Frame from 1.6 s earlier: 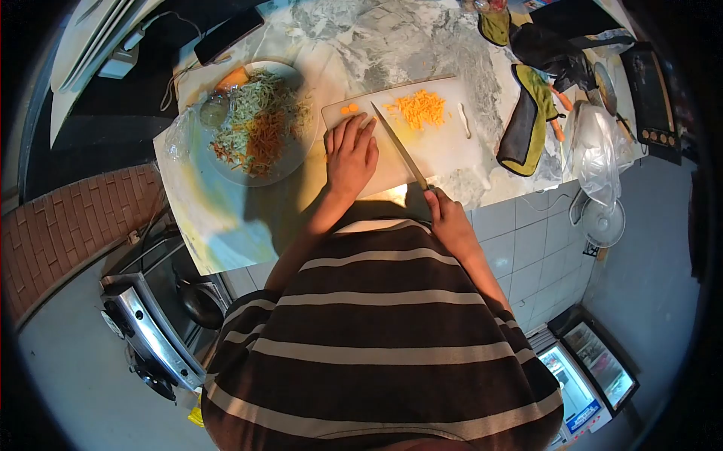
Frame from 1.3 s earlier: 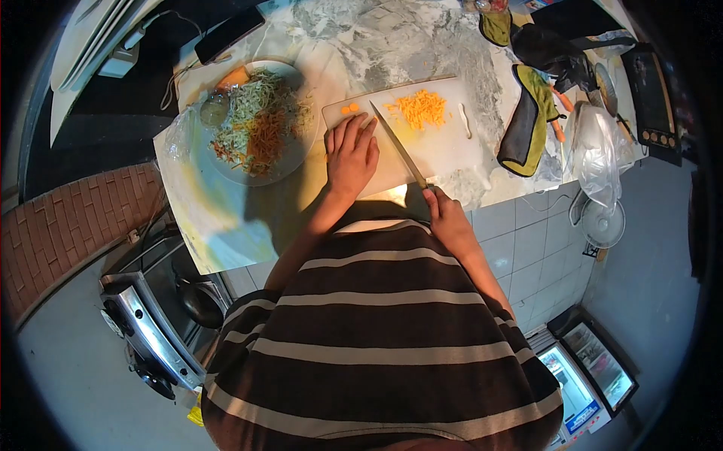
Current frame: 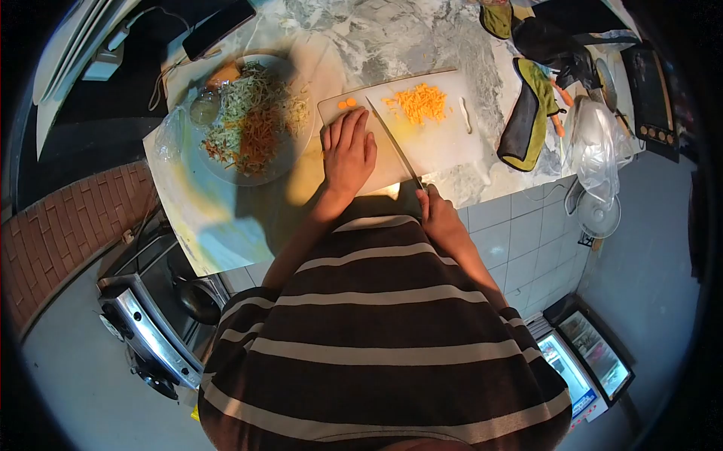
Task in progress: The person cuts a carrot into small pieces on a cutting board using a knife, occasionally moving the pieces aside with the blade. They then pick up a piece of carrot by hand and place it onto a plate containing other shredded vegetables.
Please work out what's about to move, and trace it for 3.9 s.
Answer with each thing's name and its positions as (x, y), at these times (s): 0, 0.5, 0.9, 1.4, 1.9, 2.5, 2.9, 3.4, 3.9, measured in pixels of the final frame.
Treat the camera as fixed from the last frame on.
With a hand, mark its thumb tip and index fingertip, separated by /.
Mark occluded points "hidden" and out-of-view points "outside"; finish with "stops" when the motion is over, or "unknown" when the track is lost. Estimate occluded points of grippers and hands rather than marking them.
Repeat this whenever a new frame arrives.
kitchen knife: (399, 149) (402, 149) (407, 159) (392, 161) (418, 147) (415, 149) (413, 152) (401, 158) (411, 151)
left hand: (369, 133)/(366, 110) (372, 135)/(374, 114) (371, 135)/(369, 115) (357, 134)/(346, 112) (329, 165)/(326, 135) (331, 150)/(326, 122) (330, 149)/(331, 125) (331, 156)/(332, 133) (329, 152)/(329, 137)
right hand: (418, 189)/(426, 194) (423, 184)/(420, 199) (428, 194)/(426, 201) (418, 196)/(419, 201) (435, 188)/(433, 194) (434, 190)/(429, 190) (435, 193)/(428, 191) (427, 192)/(422, 189) (434, 187)/(429, 185)

